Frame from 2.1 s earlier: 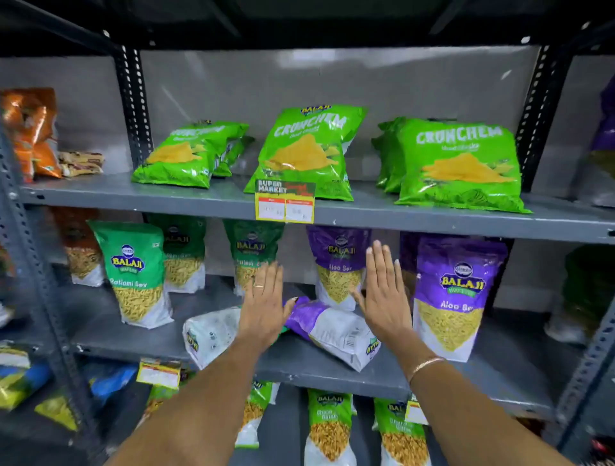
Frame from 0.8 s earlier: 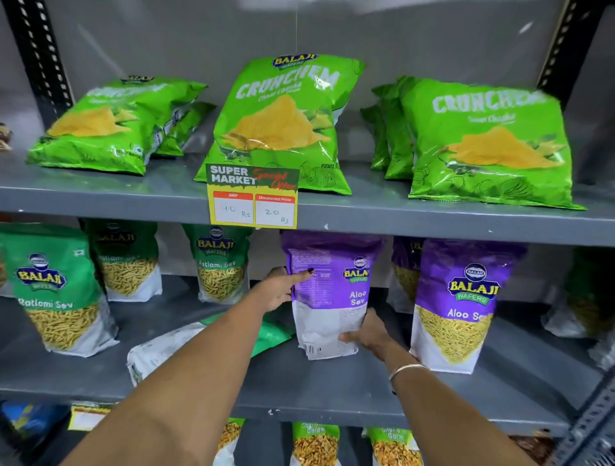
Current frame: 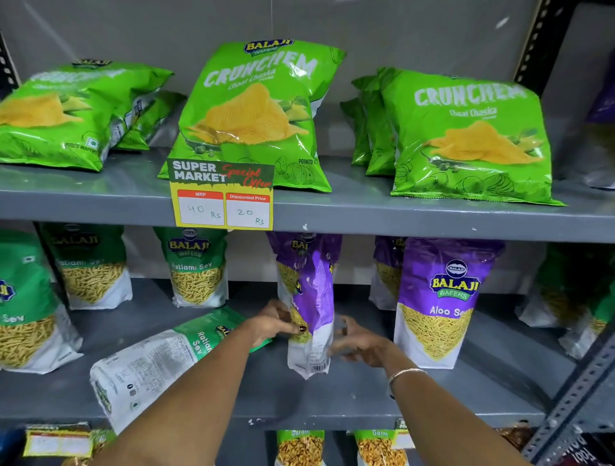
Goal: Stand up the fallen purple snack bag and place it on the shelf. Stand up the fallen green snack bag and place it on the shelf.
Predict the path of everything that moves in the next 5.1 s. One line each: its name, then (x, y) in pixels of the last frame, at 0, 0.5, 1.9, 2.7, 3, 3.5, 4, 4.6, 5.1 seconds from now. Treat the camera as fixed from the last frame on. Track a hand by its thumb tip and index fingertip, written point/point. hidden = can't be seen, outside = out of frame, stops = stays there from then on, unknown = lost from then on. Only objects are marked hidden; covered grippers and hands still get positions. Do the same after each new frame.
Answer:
purple Aloo Sev snack bag: (309, 306) (320, 299) (326, 296) stops
green Ratlami Sev snack bag: (165, 360) (165, 360) (180, 363) (164, 291) (174, 290) (159, 299) (172, 299) (176, 293) (177, 290)
left hand: (297, 338)/(291, 316) (306, 337)/(287, 315) (136, 361)/(128, 368) (145, 340)/(141, 314) (129, 350)/(139, 320) (130, 338)/(130, 337) (144, 340)/(142, 319) (159, 340)/(141, 328) outside
right hand: (324, 353)/(331, 322) (335, 350)/(338, 314) (210, 326)/(225, 328) (177, 276)/(191, 262) (163, 346)/(192, 334) (170, 343)/(185, 322) (166, 355)/(190, 318) (184, 345)/(201, 322) (44, 384)/(71, 370)

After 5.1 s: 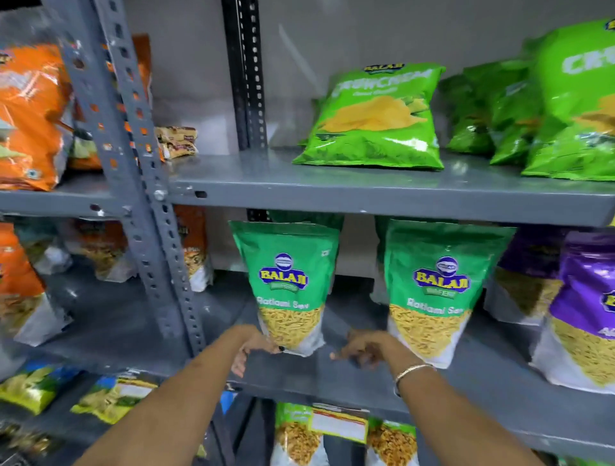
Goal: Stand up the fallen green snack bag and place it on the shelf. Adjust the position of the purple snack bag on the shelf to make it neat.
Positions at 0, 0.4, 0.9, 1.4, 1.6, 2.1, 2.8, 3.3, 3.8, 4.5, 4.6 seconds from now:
purple Aloo Sev snack bag: (586, 312) (586, 312) (586, 312) (586, 312) (586, 312) (586, 312) (586, 312) (586, 312) (595, 307) outside outside
green Ratlami Sev snack bag: (437, 290) (437, 290) (437, 290) (437, 290) (437, 290) (437, 293) (448, 326) stops
green Ratlami Sev snack bag: (287, 286) (289, 289) (285, 309) (284, 311) stops
left hand: (278, 349)/(262, 359) (274, 344)/(272, 327) (273, 372)/(266, 342) (259, 383)/(257, 357) unknown
right hand: (329, 368)/(347, 358) (296, 340)/(311, 323) (297, 362)/(317, 342) (312, 365)/(333, 350) (391, 375)/(409, 381) (445, 354)/(449, 333) (463, 389)/(477, 364) (497, 382)/(510, 372) outside outside outside

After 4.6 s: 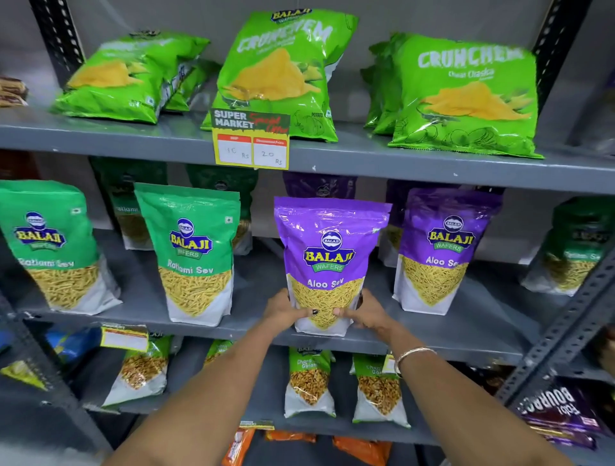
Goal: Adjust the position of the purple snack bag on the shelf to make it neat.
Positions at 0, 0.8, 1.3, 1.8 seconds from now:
purple Aloo Sev snack bag: (441, 251) (433, 252) (426, 259) (440, 275)
left hand: (313, 311)/(297, 298) (415, 299)/(393, 290) (424, 299)/(406, 288) (441, 316)/(414, 305)
right hand: (332, 311)/(344, 296) (440, 298)/(464, 292) (443, 299)/(444, 289) (466, 320)/(460, 304)

